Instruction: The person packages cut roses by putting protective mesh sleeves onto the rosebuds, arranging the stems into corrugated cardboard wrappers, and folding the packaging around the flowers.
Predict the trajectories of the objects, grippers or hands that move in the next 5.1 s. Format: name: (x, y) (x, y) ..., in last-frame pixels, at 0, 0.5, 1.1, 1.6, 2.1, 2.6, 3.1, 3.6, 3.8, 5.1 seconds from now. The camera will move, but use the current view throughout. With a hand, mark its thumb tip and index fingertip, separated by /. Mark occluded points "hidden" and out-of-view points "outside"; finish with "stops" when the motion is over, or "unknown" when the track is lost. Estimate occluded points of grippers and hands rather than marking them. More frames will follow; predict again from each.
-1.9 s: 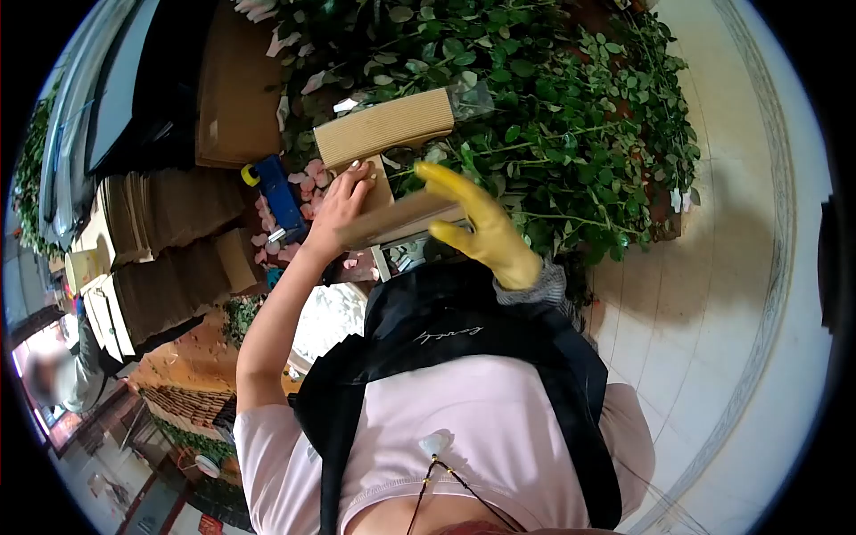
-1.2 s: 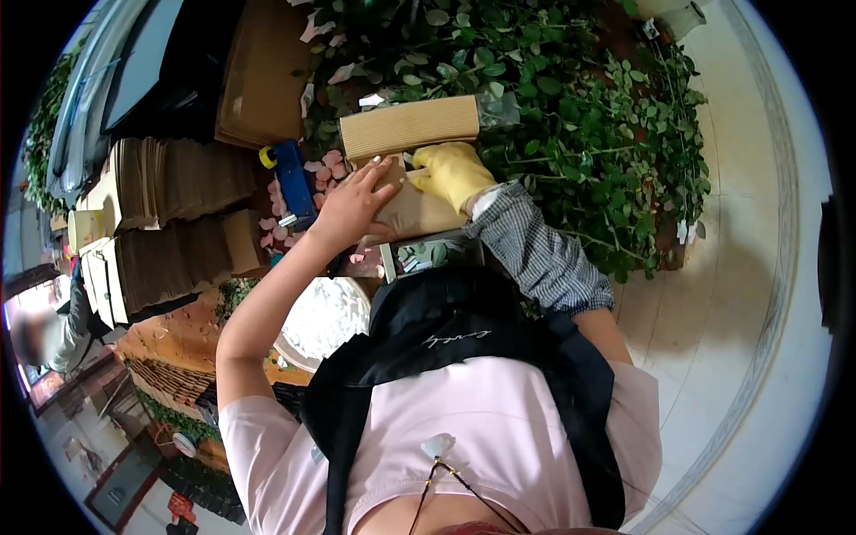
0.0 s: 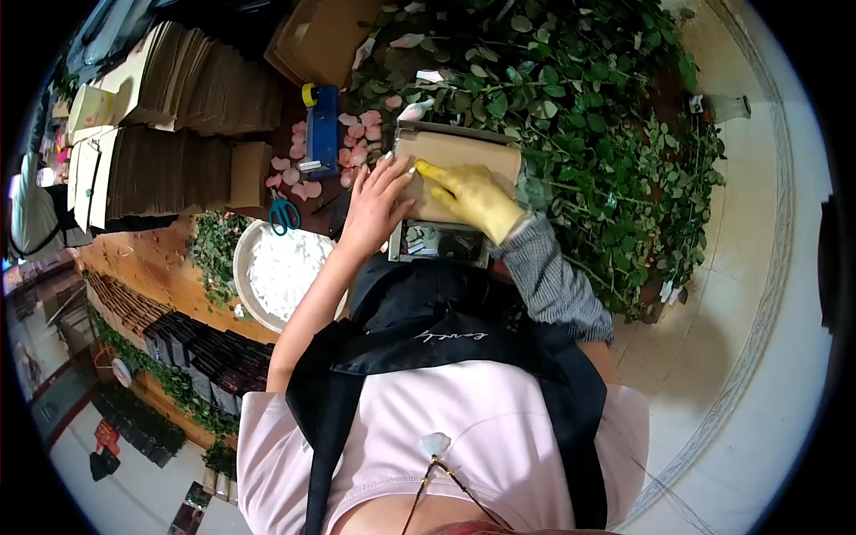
black stapler: (340, 214) (340, 214) (346, 205) (361, 189) (390, 193) (367, 229) (339, 189) (374, 152) (377, 148) (519, 223)
left hand: (406, 202)/(405, 176) (395, 192)/(391, 197) (350, 219)/(336, 190) (368, 225)/(349, 183) (375, 217)/(369, 201) (342, 231)/(357, 205) (333, 213)/(331, 184) (377, 138)/(384, 153) (388, 139)/(386, 163) (467, 207)/(478, 192)
right hand: (432, 191)/(421, 163) (435, 192)/(420, 163) (434, 200)/(417, 170) (432, 197)/(416, 169) (431, 195)/(416, 167) (432, 196)/(412, 166) (429, 193)/(409, 162) (433, 184)/(415, 158) (432, 186)/(415, 158) (513, 254)/(517, 261)

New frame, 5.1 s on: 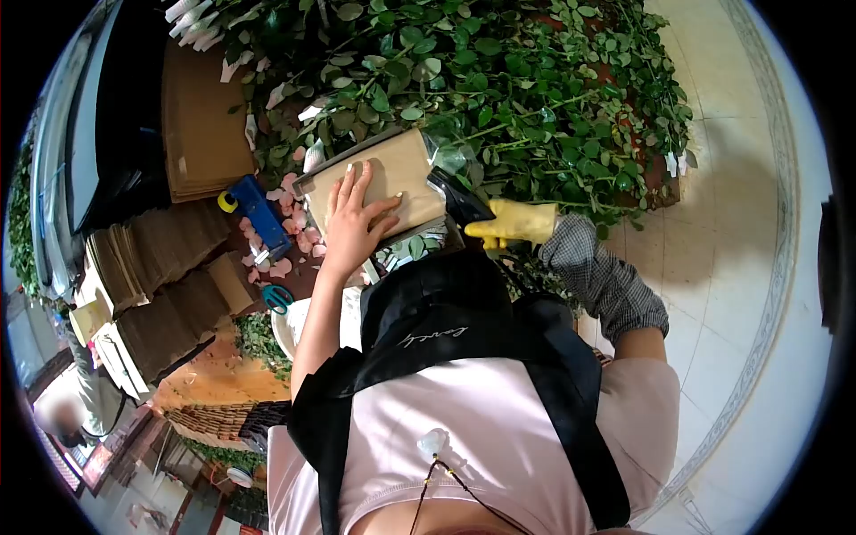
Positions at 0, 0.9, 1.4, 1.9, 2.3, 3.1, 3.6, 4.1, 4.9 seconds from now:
black stapler: (459, 198) (546, 187) (403, 229) (316, 255) (301, 278) (308, 266) stops
left hand: (394, 219)/(395, 199) (453, 194)/(458, 190) (430, 269)/(380, 233) (324, 277)/(295, 262) (295, 292)/(276, 281) (289, 302)/(285, 294) (257, 278)/(272, 271) (302, 245)/(314, 248) (450, 210)/(448, 155)
right hand: (465, 234)/(481, 232) (542, 222)/(542, 204) (415, 266)/(432, 248) (241, 241)/(246, 227) (287, 255)/(296, 250) (298, 210)/(326, 206) (266, 299)/(265, 303) (320, 329)/(325, 324) (481, 204)/(476, 208)

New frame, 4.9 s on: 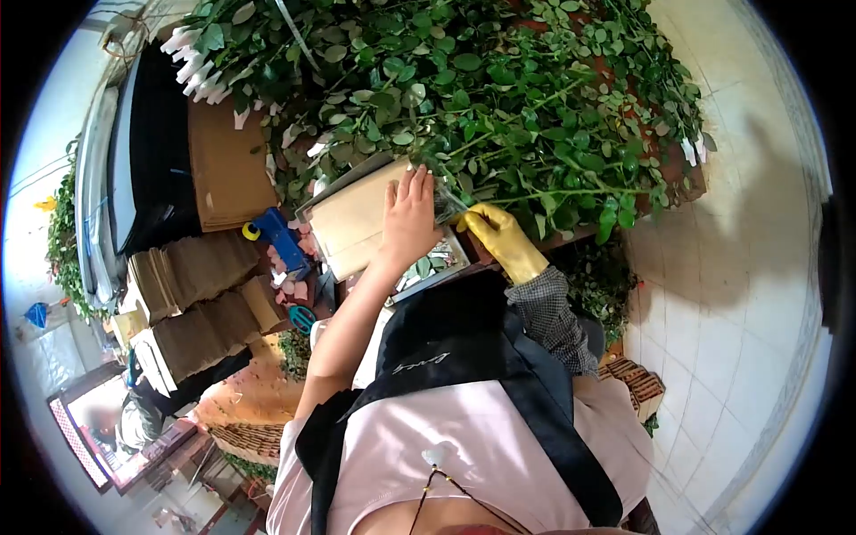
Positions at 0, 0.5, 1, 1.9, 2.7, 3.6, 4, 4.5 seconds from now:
rose bunch in brown corrugated wrapper: (372, 217) (368, 217) (374, 217) (357, 398) (350, 347) (372, 508) (404, 525) (408, 479)
left hand: (440, 226)/(429, 173) (432, 215)/(433, 197) (338, 268)/(341, 272) (343, 339)/(303, 261) (317, 331)/(303, 304) (401, 487)/(397, 490) (409, 512)/(421, 504) (413, 462)/(426, 466)
right hand: (466, 217)/(463, 221) (453, 216)/(451, 211) (477, 232)/(470, 227) (574, 298)/(554, 224) (321, 233)/(328, 210) (334, 510)/(331, 500) (357, 499)/(352, 495) (404, 419)/(401, 406)

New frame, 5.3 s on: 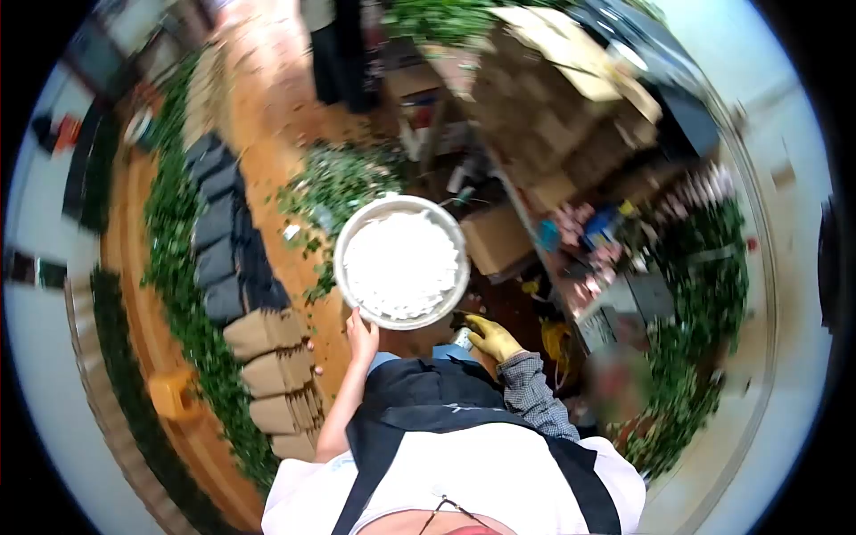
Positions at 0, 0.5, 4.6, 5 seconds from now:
paper cup: (638, 76) (638, 76) (744, 262) (725, 247)
left hand: (374, 323)/(356, 306) (531, 303)/(527, 293) (724, 273)/(742, 231) (698, 266)/(726, 216)
right hand: (469, 335)/(470, 317) (665, 321)/(677, 311) (657, 323)/(662, 317) (664, 319)/(668, 312)

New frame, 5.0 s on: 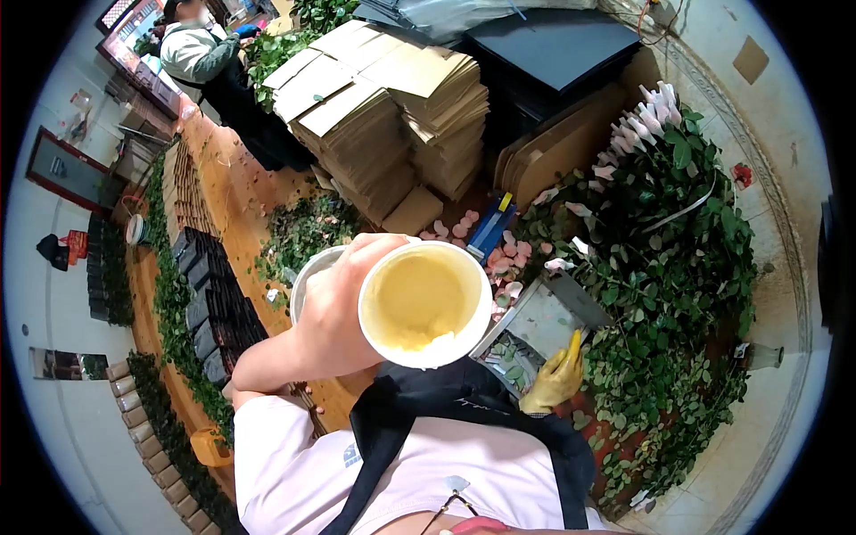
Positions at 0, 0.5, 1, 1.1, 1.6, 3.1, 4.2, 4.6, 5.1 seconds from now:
paper cup: (424, 304) (433, 363) (446, 382) (447, 390) (432, 415) (385, 316) outside outside outside
left hand: (428, 329)/(407, 238) (443, 346)/(428, 288) (448, 359)/(432, 305) (444, 367)/(426, 312) (453, 373)/(408, 338) (427, 345)/(386, 286) (585, 520)/outside unknown
right hand: (565, 348)/(579, 334) (567, 348)/(580, 334) (565, 347)/(578, 332) (565, 346)/(577, 331) (566, 349)/(578, 335) (590, 485)/(581, 452) (559, 342)/(573, 324) stops

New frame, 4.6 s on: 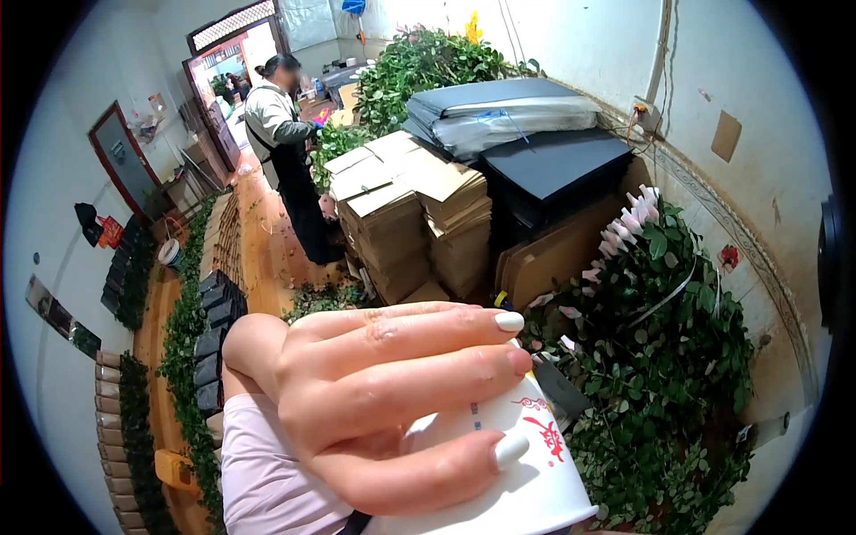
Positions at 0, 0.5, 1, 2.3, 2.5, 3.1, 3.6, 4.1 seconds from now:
paper cup: (495, 455) (543, 464) (526, 431) (411, 158) (414, 156) stops
black corrugated sheet: (488, 94) (488, 94) (488, 94) (488, 94) (488, 94) (488, 94) (488, 94) (502, 56)
left hand: (513, 454)/(520, 440) (533, 483)/(575, 510) (523, 448)/(547, 444) (420, 175)/(404, 155) (423, 169)/(408, 158) (420, 171)/(410, 143) (432, 107)/(428, 103) (430, 104)/(440, 104)
right hand: (533, 417)/(547, 403) (531, 418)/(546, 403) (530, 417)/(545, 403) (538, 415)/(553, 399) (540, 415)/(556, 399) (541, 417)/(560, 405) (548, 412)/(563, 397) (552, 413)/(566, 396)

